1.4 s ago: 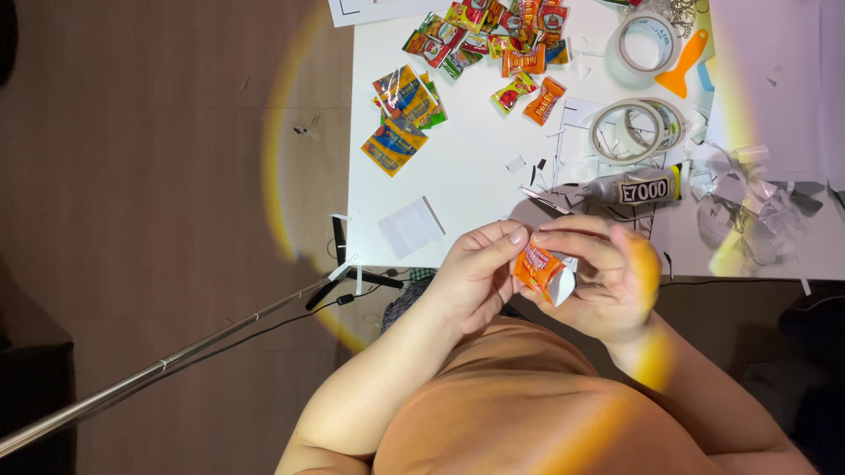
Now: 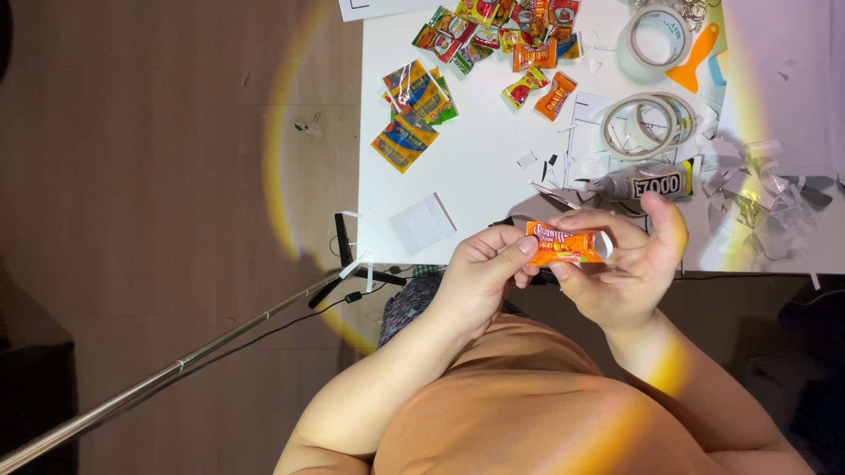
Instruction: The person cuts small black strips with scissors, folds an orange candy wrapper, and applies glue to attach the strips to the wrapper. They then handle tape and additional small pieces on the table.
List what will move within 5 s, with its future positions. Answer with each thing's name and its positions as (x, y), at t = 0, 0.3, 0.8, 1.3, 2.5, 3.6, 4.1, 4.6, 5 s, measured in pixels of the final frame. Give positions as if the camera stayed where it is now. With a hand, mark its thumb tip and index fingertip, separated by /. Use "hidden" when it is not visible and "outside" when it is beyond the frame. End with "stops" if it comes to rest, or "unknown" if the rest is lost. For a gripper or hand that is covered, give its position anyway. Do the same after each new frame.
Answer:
orange candy wrapper: (565, 245) (566, 253) (568, 245) (551, 234) (477, 168) (471, 176) stops
small black taped strip: (527, 160) (527, 160) (527, 160) (527, 160) (530, 164) (562, 232) (554, 246) (552, 233) (547, 221)
left hand: (533, 239)/(537, 246) (525, 235)/(531, 237) (524, 228)/(535, 238) (520, 243)/(521, 240) (478, 193)/(464, 165) (551, 240)/(556, 236) (545, 250)/(550, 246) (543, 241)/(547, 235) (535, 228)/(538, 223)
right hand: (552, 268)/(653, 193) (553, 278)/(659, 197) (554, 271)/(660, 200) (539, 259)/(619, 180) (532, 169)/(528, 156) (570, 233)/(568, 236) (559, 241)/(555, 243) (561, 231)/(556, 234) (557, 221)/(550, 226)

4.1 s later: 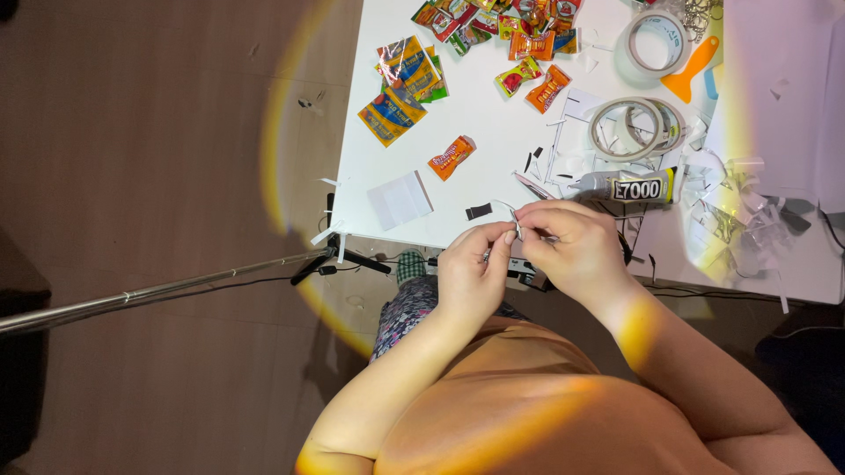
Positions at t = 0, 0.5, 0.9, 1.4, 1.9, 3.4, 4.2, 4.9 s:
small black taped strip: (516, 226) (515, 212) (512, 200) (502, 187) (502, 192) (508, 198) (507, 191) (503, 193)
left hand: (508, 230)/(514, 227) (506, 220)/(511, 215) (500, 206)/(504, 202) (493, 188)/(499, 188) (495, 194)/(499, 193) (496, 198)/(498, 197) (497, 194)/(504, 194) (498, 202)/(497, 191)
right hand: (525, 224)/(520, 225) (527, 215)/(521, 216) (526, 205)/(517, 208) (517, 197)/(510, 190) (524, 194)/(518, 202) (529, 197)/(524, 202) (519, 188)/(525, 187) (513, 196)/(513, 201)

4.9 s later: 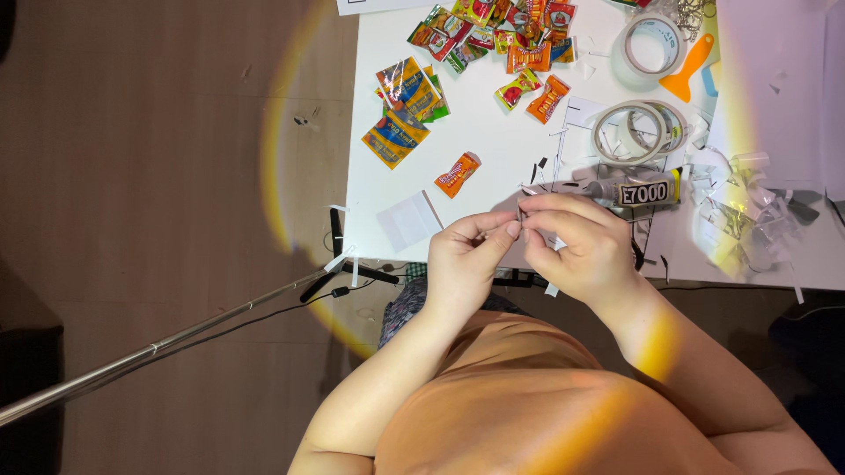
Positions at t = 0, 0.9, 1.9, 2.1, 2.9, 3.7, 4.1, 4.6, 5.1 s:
small black taped strip: (519, 218) (520, 223) (528, 227) (531, 226) (529, 223) (523, 223) (529, 236) (527, 235) (522, 239)
left hand: (513, 224)/(510, 212) (516, 238)/(516, 225) (527, 235)/(524, 225) (530, 236)/(524, 226) (513, 231)/(512, 225) (506, 229)/(506, 227) (514, 239)/(512, 229) (509, 240)/(509, 231) (518, 241)/(523, 235)
right hand: (529, 220)/(529, 225) (529, 223)/(528, 236) (543, 222)/(537, 235) (547, 224)/(542, 231) (620, 190)/(609, 182) (651, 176)/(713, 106) (527, 244)/(530, 223) (536, 257)/(531, 209) (538, 241)/(529, 242)

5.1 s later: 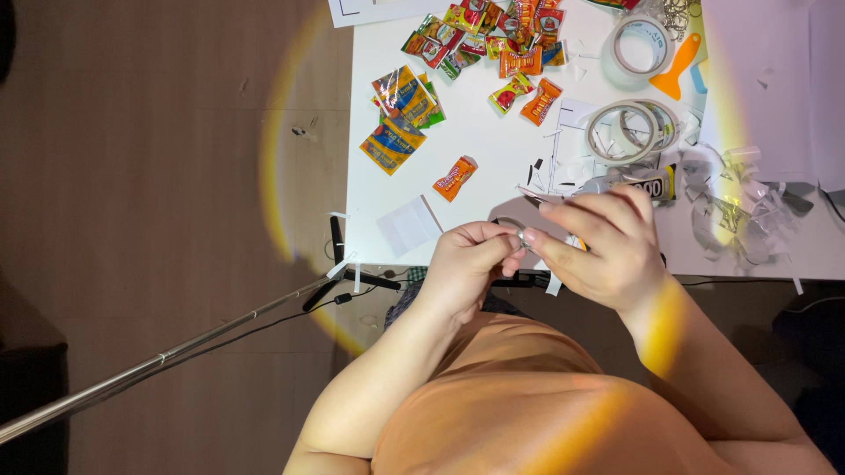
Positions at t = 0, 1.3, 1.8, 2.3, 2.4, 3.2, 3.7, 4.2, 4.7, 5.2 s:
orange candy wrapper: (454, 178) (454, 178) (454, 178) (467, 168) (481, 171) (511, 204) (514, 205) (527, 202) (515, 191) (518, 191)
small black taped strip: (522, 239) (540, 248) (555, 258) (585, 217) (587, 214) (527, 218) hidden hidden hidden hidden
left hand: (518, 241)/(522, 234) (526, 251)/(527, 245) (539, 257)/(541, 252) (457, 188)/(450, 167) (473, 185)/(472, 158) (511, 211)/(500, 190) (508, 210)/(504, 193) (523, 209)/(513, 188) (508, 205)/(496, 183) (510, 202)/(504, 176)
right hand: (538, 240)/(529, 241) (547, 260)/(554, 218) (566, 263)/(572, 224) (595, 224)/(620, 202) (597, 222)/(617, 202) (546, 211)/(544, 212) (536, 220)/(535, 149) (545, 227)/(543, 144) (524, 226)/(532, 197) (523, 211)/(526, 195)

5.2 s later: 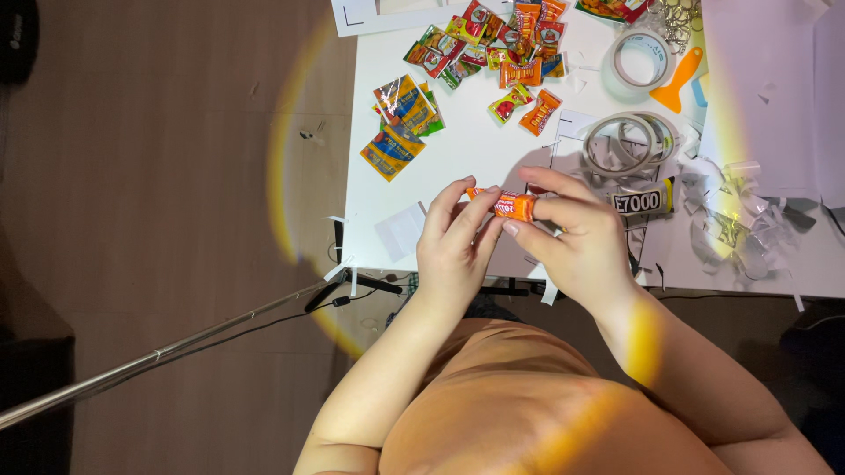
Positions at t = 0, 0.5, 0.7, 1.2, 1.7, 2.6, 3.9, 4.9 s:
orange candy wrapper: (504, 203) (524, 219) (514, 226) (517, 226) (515, 229) (520, 247) (527, 259) (506, 239)
left hand: (499, 213)/(492, 188) (509, 232)/(501, 209) (509, 230)/(499, 218) (500, 223)/(492, 212) (495, 228)/(487, 220) (497, 245)/(497, 236) (505, 264)/(500, 256) (483, 247)/(475, 246)
right hand: (511, 222)/(515, 207) (522, 233)/(519, 217) (511, 243)/(508, 230) (515, 247)/(510, 228) (519, 244)/(520, 233) (521, 262)/(535, 247) (513, 279)/(517, 259) (501, 257)/(494, 247)

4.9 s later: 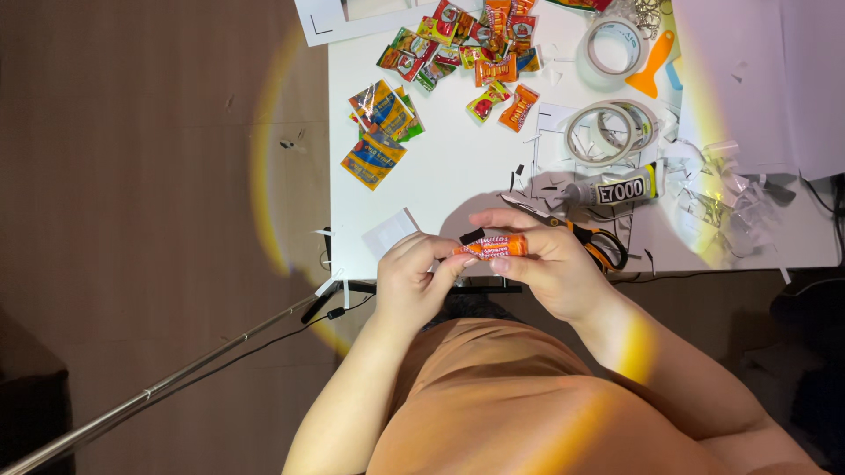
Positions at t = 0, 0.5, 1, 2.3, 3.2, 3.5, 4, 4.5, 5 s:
orange candy wrapper: (492, 247) (485, 228) (465, 221) (475, 241) (479, 264) (484, 258) (486, 252) (479, 250) (475, 244)
E7000 glue tube: (611, 189) (611, 189) (611, 189) (721, 144) (700, 209) (678, 269) (669, 274) (673, 282) (666, 282)
left hand: (471, 254)/(463, 253) (463, 244)/(446, 202) (468, 235)/(462, 202) (485, 267)/(477, 224) (485, 285)/(477, 249) (492, 265)/(477, 255) (495, 258)/(482, 253) (492, 253)/(478, 253) (486, 245)/(476, 245)
right hand: (489, 262)/(482, 252) (489, 238)/(489, 227) (555, 195)/(548, 185) (766, 152)/(731, 153) (734, 228)/(754, 155) (683, 296)/(763, 245) (637, 273)/(698, 255) (641, 289)/(737, 266) (625, 273)/(705, 264)

